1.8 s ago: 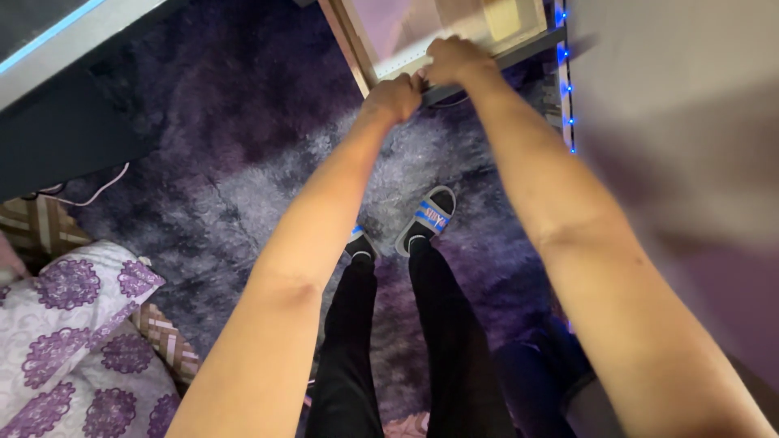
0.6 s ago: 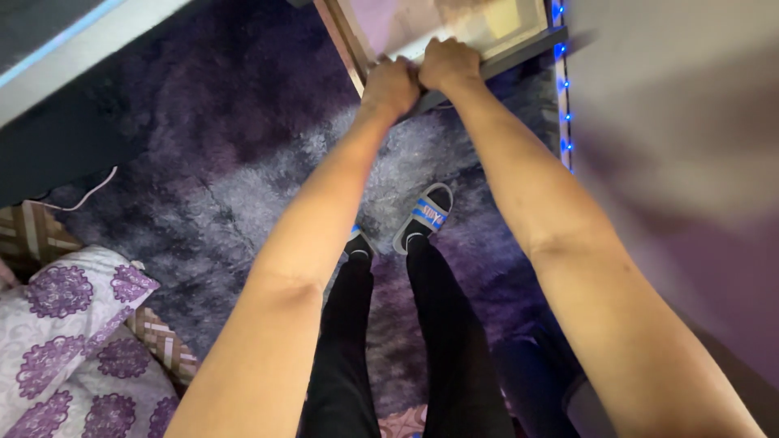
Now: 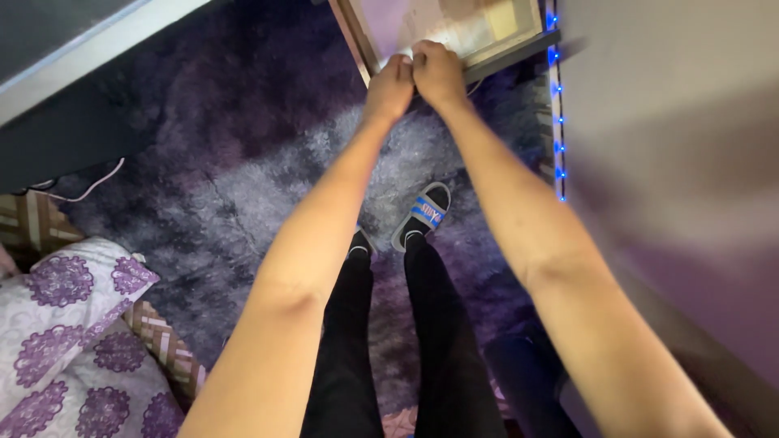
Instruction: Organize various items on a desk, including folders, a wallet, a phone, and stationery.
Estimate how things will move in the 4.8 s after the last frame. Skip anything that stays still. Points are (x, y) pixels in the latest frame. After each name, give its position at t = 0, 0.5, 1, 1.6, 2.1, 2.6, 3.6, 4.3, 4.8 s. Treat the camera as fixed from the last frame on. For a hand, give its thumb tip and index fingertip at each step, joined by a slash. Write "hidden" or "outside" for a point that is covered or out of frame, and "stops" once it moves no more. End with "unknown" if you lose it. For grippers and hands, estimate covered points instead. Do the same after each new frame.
pink and white paper folder: (402, 27) (254, 180) stops
left hand: (408, 55)/(408, 54) (337, 146)/(349, 102) unknown
right hand: (415, 51)/(414, 47) (361, 225)/(347, 170) unknown

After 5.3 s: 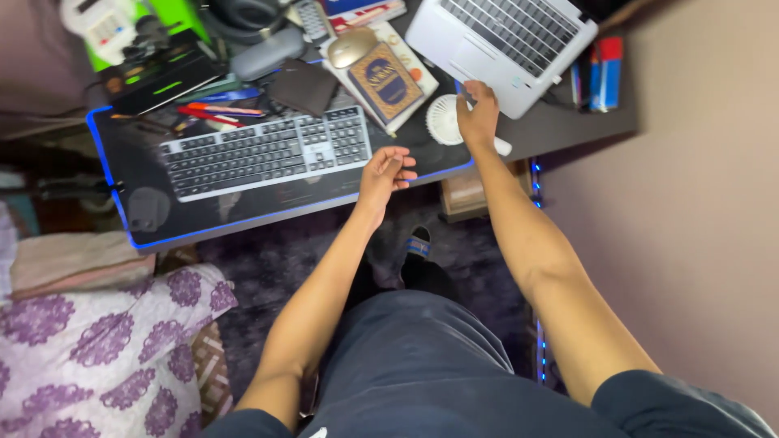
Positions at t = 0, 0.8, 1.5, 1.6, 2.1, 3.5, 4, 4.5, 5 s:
white handheld fan: (450, 122) (463, 108) (419, 129) (428, 127) (428, 129) (443, 120) stops
blue spray can with red cap: (606, 74) (606, 74) (606, 74) (606, 74) (606, 74) (658, 74) (689, 76) (684, 105) (676, 119)
left hand: (400, 155)/(408, 153) (443, 158)/(447, 153) (397, 150)/(388, 143) (400, 157)/(395, 152) (429, 153)/(432, 151) (603, 135)/(598, 136) (600, 139)/(600, 139) (600, 143)/(598, 140) (591, 143)/(589, 139)
right hand: (455, 97)/(466, 81) (468, 140)/(478, 124) (442, 145)/(441, 124) (452, 140)/(449, 120) (456, 134)/(446, 123) (614, 103)/(661, 84) (645, 91)/(670, 81) (641, 114)/(682, 104) (639, 144)/(664, 135)

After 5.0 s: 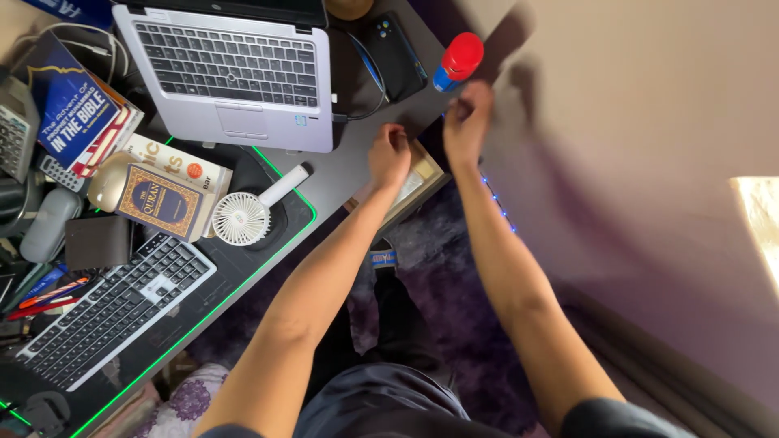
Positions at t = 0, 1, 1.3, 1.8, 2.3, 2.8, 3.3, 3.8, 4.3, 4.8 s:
blue spray can with red cap: (458, 63) (460, 70) (467, 58) (392, 160) (313, 271) (347, 259) (348, 242) (363, 228) (388, 203) (411, 186)
left hand: (402, 132)/(401, 127) (399, 143)/(402, 141) (408, 139)/(410, 137) (358, 135)/(375, 125) (299, 234)/(300, 224) (333, 240)/(344, 227) (340, 233)/(351, 226) (363, 228)/(365, 224) (393, 203)/(389, 205) (407, 174)/(396, 177)
right hand: (445, 106)/(457, 86) (429, 95)/(473, 74) (443, 71)/(475, 47) (414, 146)/(383, 156) (319, 251)/(312, 249) (363, 243)/(349, 250) (360, 242)/(359, 227) (365, 242)/(375, 215) (392, 217)/(399, 199) (427, 203)/(427, 199)

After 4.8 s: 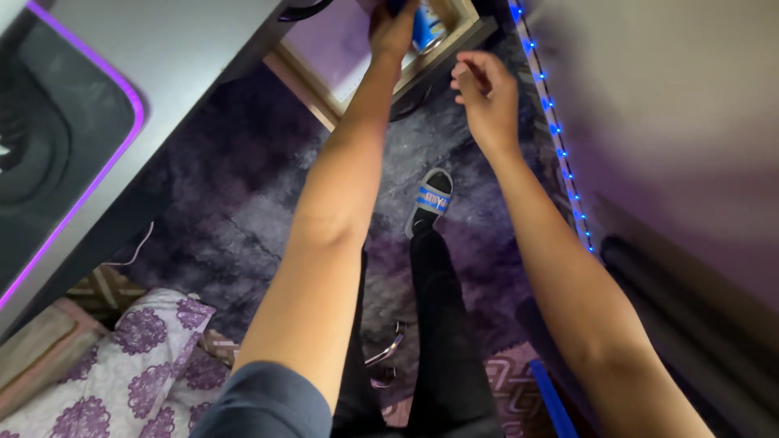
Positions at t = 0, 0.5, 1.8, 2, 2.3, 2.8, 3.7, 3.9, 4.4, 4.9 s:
blue spray can with red cap: (424, 24) (434, 19) outside stops
black smartphone: hidden hidden hidden hidden outside outside (165, 230) (23, 276) (167, 233) (128, 266)
blue printed card packet: hidden hidden hidden hidden outside outside (199, 128) (218, 199) (259, 175) (172, 200)
left hand: outside/(395, 4) outside/(401, 2) (285, 93)/(309, 71) (310, 95)/(330, 75) outside (272, 38)/(282, 22) (279, 221)/(132, 155) (224, 219)/(79, 169) (259, 219)/(114, 170) (186, 201)/(188, 176)
right hand: (459, 68)/(459, 58) (446, 62)/(441, 60) unknown

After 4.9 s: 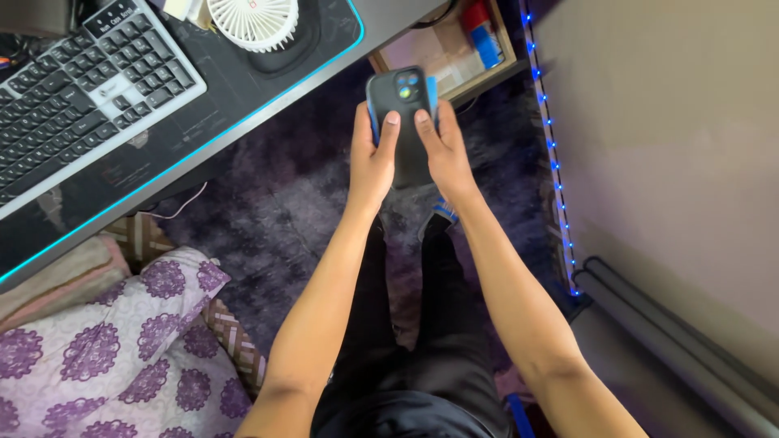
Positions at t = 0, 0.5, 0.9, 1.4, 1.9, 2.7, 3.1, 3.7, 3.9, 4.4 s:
black smartphone: (403, 122) (501, 19) outside outside outside stops
blue printed card packet: (430, 97) (462, 27) outside outside outside stops
brown leather wallet: hidden (49, 28) (49, 28) (49, 28) (49, 28) (58, 25) (52, 34) (181, 118) (185, 106) (179, 125)
left hand: (396, 115)/(394, 104) (411, 95)/(401, 73) (386, 122)/(389, 115) (370, 123)/(378, 122) (300, 138)/(308, 132) (48, 71)/(52, 80) (35, 69)/(55, 88) (110, 207)/(126, 205) (16, 146)/(57, 154) (28, 69)/(23, 88)
right hand: (421, 113)/(415, 101) (505, 34)/(514, 34) outside outside (302, 88)/(290, 75) (37, 80)/(37, 82) (88, 80)/(87, 86) (50, 110)/(59, 116) (54, 117)/(58, 104) (47, 135)/(58, 103)

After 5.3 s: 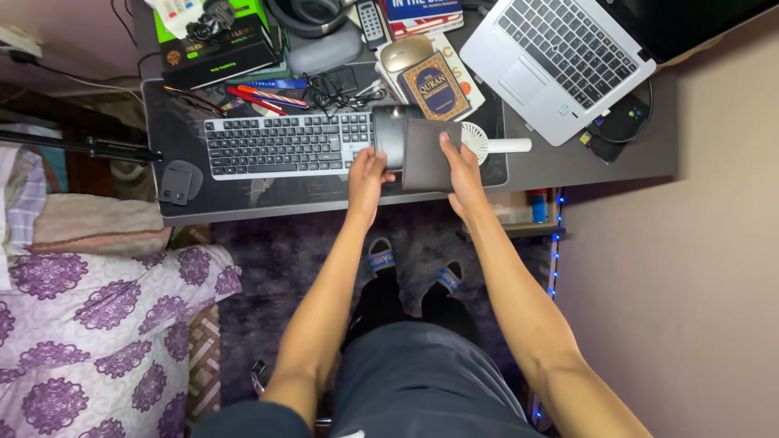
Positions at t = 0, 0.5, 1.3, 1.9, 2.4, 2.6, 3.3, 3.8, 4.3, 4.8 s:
brown leather wallet: (432, 155) (434, 152) (461, 200) (459, 218) (487, 223) (512, 225) (530, 211) (521, 210) (522, 214) (529, 222)
small black wallet: (388, 136) (411, 125) hidden hidden hidden hidden hidden hidden hidden hidden
left hand: (382, 151)/(385, 153) (398, 155)/(408, 147) (440, 180)/(450, 185) (437, 188)/(453, 193) (485, 208)/(487, 196) (526, 228)/(516, 202) (533, 210)/(523, 201) (524, 210)/(513, 203) (524, 213)/(515, 206) (534, 222)/(523, 212)
right hand: (445, 137)/(433, 134) (443, 138)/(453, 119) (502, 177)/(471, 169) (495, 195)/(452, 193) (513, 210)/(495, 201) (537, 214)/(519, 205) (518, 195)/(513, 193) (525, 181)/(517, 175) (528, 223)/(521, 223) (521, 240)/(517, 240)

